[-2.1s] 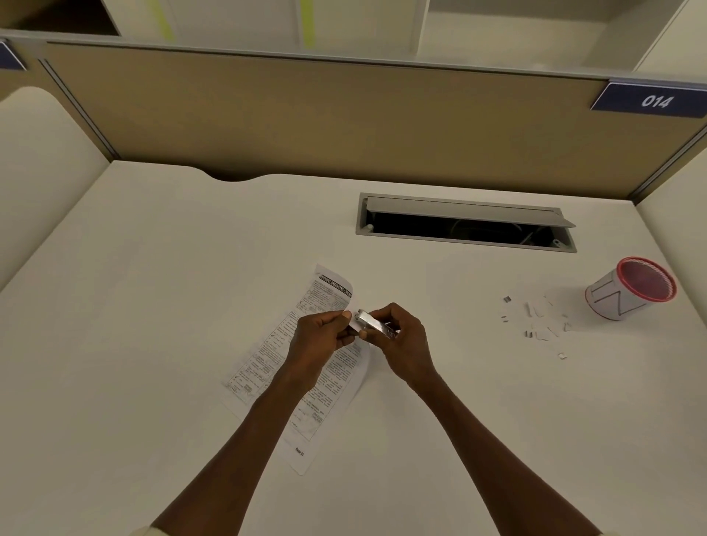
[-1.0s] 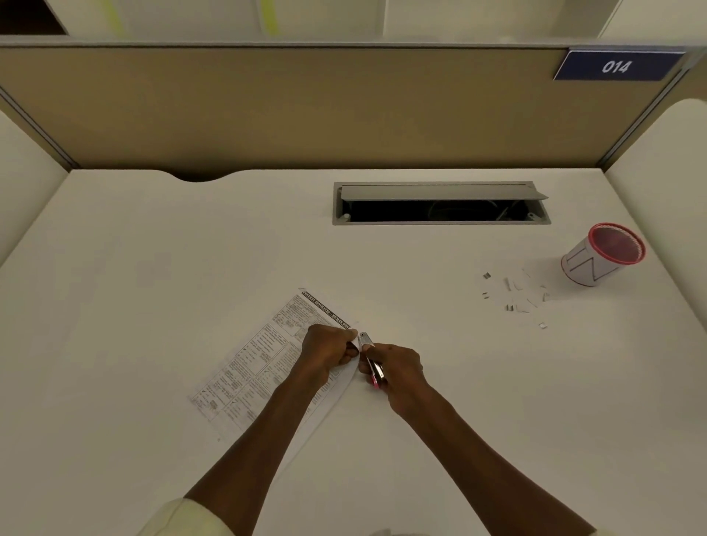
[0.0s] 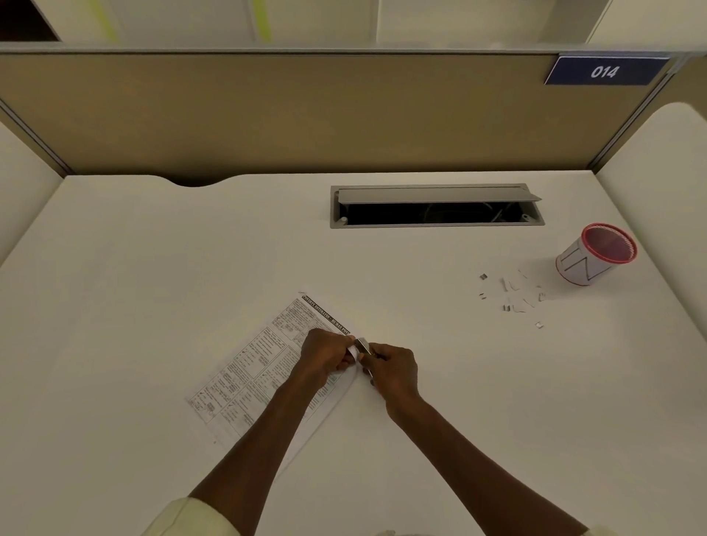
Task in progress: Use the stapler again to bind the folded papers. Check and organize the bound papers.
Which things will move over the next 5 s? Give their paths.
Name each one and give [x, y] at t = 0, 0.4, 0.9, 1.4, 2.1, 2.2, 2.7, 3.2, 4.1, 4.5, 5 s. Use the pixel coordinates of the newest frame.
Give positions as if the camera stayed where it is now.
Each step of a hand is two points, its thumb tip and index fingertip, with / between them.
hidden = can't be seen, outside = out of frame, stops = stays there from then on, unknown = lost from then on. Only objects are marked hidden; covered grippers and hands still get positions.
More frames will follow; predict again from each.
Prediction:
stack of printed papers: [273, 378] [273, 383] [273, 382] [272, 383] [272, 385] [272, 384] [273, 385] [271, 386] [231, 360] [302, 304] [377, 300]
silver and pink stapler: [367, 357] [368, 360] [374, 349] [390, 354] [394, 353] [398, 342] [408, 268] [405, 256] [413, 276] stops
left hand: [353, 338]/[353, 348] [353, 337]/[353, 347] [359, 339]/[357, 350] [354, 337]/[350, 347] [352, 337]/[350, 348] [352, 337]/[351, 347] [351, 338]/[351, 346] [348, 338]/[350, 345] [199, 272]/[214, 284] [155, 226]/[200, 232] [258, 206]/[276, 204]
right hand: [359, 354]/[360, 362] [363, 348]/[360, 358] [369, 348]/[373, 370] [386, 344]/[386, 349] [391, 338]/[387, 348] [400, 325]/[391, 335] [409, 280]/[409, 287] [409, 259]/[412, 264] [301, 310]/[327, 244] [338, 252]/[343, 211] [425, 241]/[420, 224]

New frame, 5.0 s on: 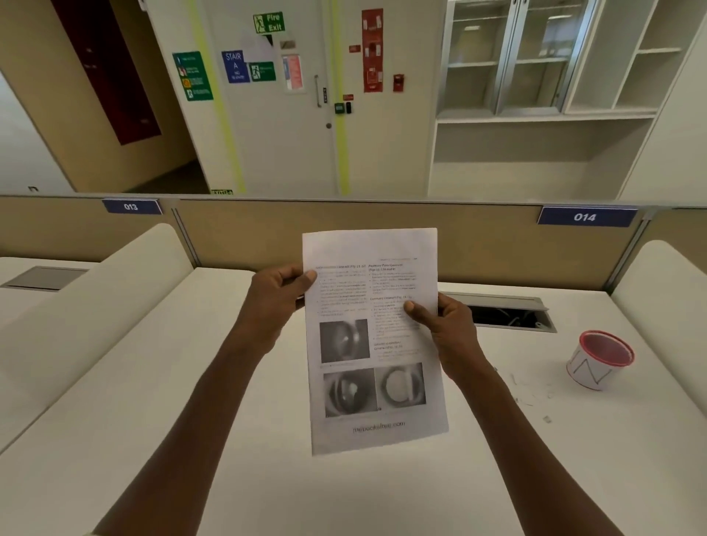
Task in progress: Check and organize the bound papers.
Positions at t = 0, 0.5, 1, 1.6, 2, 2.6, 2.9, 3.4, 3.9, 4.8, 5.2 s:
stack of printed papers: [373, 337] [417, 360] [419, 345] [412, 347] [378, 354] [352, 390] [353, 389] [352, 392] [345, 393] [332, 392] [337, 388]
silver and pink stapler: [426, 358] [426, 358] [426, 358] [426, 358] [426, 358] [426, 358] [426, 358] [426, 358] [426, 358] [425, 347] [423, 325]
left hand: [313, 273]/[322, 274] [349, 295]/[351, 295] [363, 279]/[351, 280] [365, 291]/[362, 291] [346, 335]/[334, 319] [324, 375]/[312, 355] [325, 373]/[315, 354] [313, 369]/[313, 358] [295, 355]/[303, 349] [301, 347]/[313, 345] [310, 341]/[321, 340]
right hand: [407, 305]/[407, 297] [458, 327]/[456, 319] [470, 333]/[469, 324] [453, 338]/[450, 329] [412, 343]/[417, 327] [384, 388]/[386, 363] [383, 384]/[385, 359] [379, 382]/[386, 358] [372, 373]/[379, 357] [418, 359]/[433, 359] [419, 325]/[418, 329]

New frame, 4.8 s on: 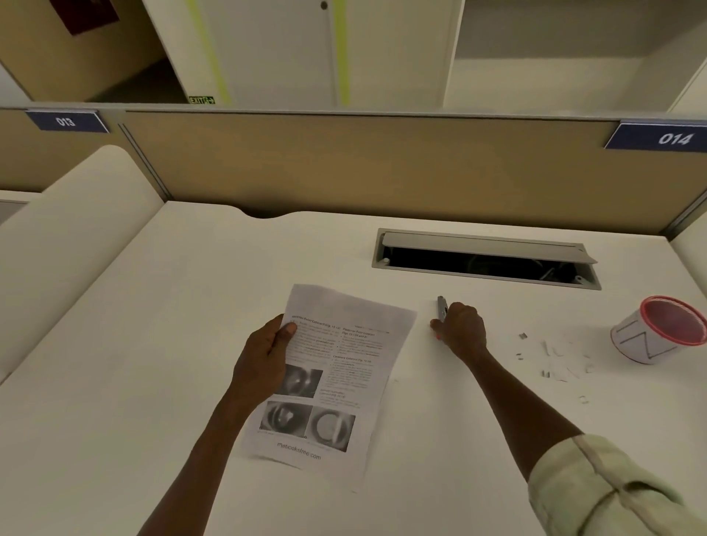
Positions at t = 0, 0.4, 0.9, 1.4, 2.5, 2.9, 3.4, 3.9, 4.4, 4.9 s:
stack of printed papers: [329, 381] [335, 378] [356, 394] [364, 408] [343, 403] [319, 376] [312, 337] [327, 335] [309, 328] [306, 275]
silver and pink stapler: [442, 309] [446, 291] [424, 274] [412, 295] [450, 266] [458, 319] [451, 319] [452, 326] stops
left hand: [289, 325]/[305, 321] [299, 320]/[314, 316] [328, 326]/[341, 328] [346, 341]/[352, 332] [316, 335]/[327, 342] [274, 323]/[294, 323] [266, 293]/[284, 291] [258, 279]/[280, 278] [218, 268]/[235, 257] [254, 340]/[255, 328]
right hand: [433, 324]/[451, 323] [440, 291]/[438, 296] [415, 285]/[418, 260] [394, 304]/[401, 275] [441, 269]/[441, 256] [452, 332]/[466, 329] [451, 325]/[458, 325] [447, 323]/[406, 322] [390, 389]/[387, 390] [364, 339]/[362, 342]

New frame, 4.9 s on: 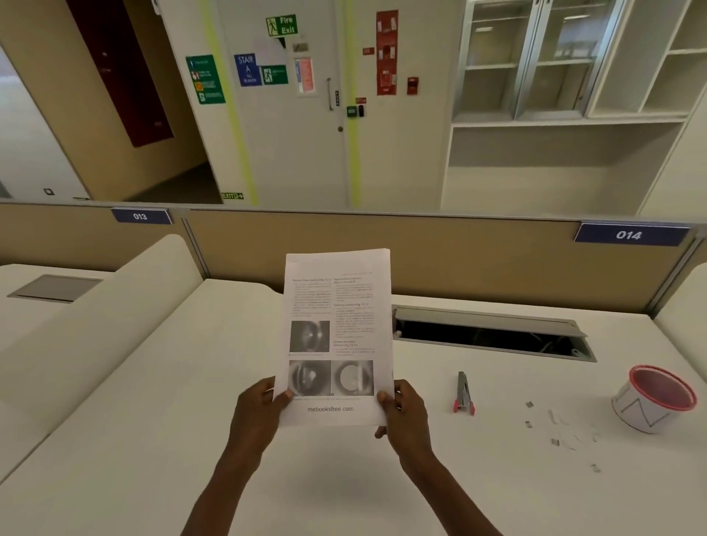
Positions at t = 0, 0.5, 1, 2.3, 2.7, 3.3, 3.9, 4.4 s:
stack of printed papers: [337, 337] [343, 351] [355, 308] [304, 347] [312, 348] [333, 337] [327, 346] [316, 342]
left hand: [292, 392]/[294, 381] [306, 338]/[315, 341] [362, 356]/[353, 331] [230, 301]/[242, 312] [237, 295]/[248, 303] [300, 330]/[288, 314] [280, 338]/[296, 337] [261, 329]/[277, 331]
right hand: [385, 395]/[383, 397] [379, 382]/[405, 362] [354, 279]/[351, 290] [379, 286]/[356, 293] [375, 314]/[362, 321] [344, 330]/[338, 334] [300, 368]/[307, 343] [367, 381]/[363, 380]

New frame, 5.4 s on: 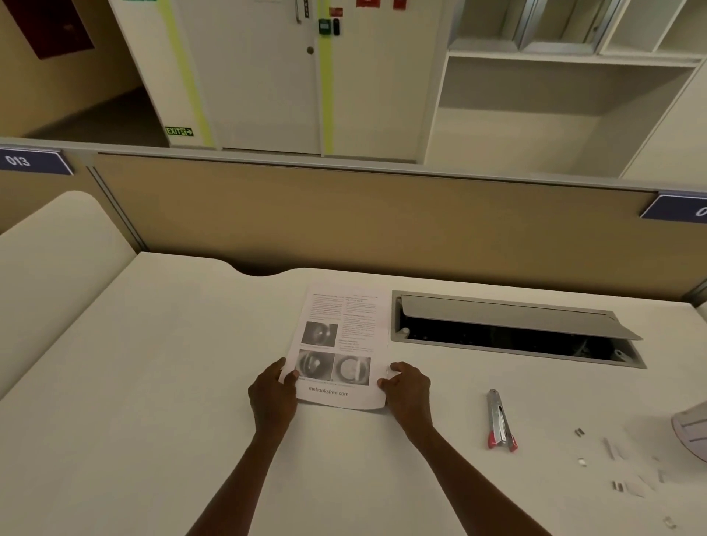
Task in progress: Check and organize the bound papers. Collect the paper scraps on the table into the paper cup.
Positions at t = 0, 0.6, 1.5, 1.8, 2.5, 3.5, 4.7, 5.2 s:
bunch of white paper scraps: [630, 467] [630, 467] [630, 467] [630, 467] [630, 467] [636, 477] outside hidden
left hand: [297, 377]/[284, 367] [300, 358]/[286, 347] [358, 460]/[343, 444] [422, 492]/[420, 479] [589, 489]/[605, 471] [644, 480]/[627, 481] outside [617, 468]/[620, 454]
right hand: [383, 383]/[393, 370] [385, 367]/[388, 360] [502, 483]/[488, 489] [553, 531]/[542, 520] [686, 500]/[682, 463] [689, 494]/[683, 505] outside [682, 483]/[672, 466]

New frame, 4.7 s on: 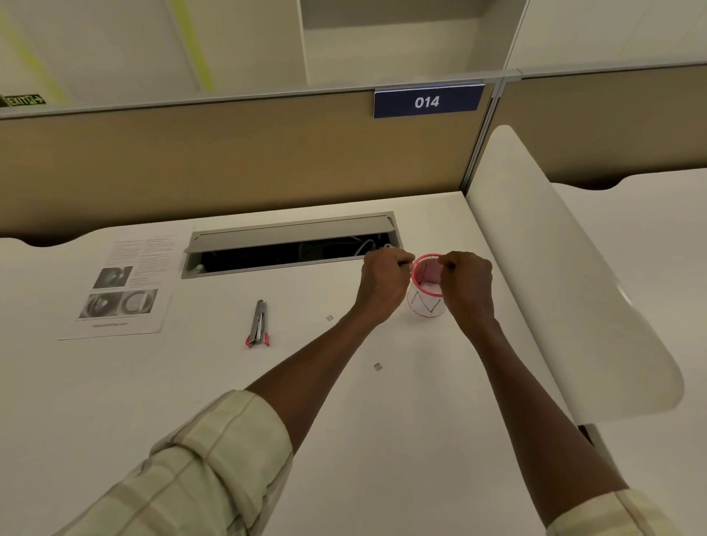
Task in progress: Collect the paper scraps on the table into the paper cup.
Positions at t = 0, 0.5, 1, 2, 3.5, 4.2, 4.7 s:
small gray paper scrap: [329, 318] [329, 318] [329, 318] [329, 318] [332, 320] [401, 274] [404, 263]
small gray paper scrap: [378, 366] [378, 366] [378, 366] [378, 366] [375, 366] [425, 279] [441, 268]
left hand: [406, 265]/[410, 258] [343, 337]/[349, 326] [345, 355]/[348, 339] [406, 280]/[406, 273] [320, 324]/[330, 331] [399, 276]/[402, 272] [401, 266]/[403, 260]
right hand: [454, 266]/[443, 260] [384, 336]/[384, 325] [380, 351]/[375, 356] [431, 270]/[427, 265] [383, 366]/[378, 374] [430, 283]/[422, 286] [453, 268]/[443, 265]

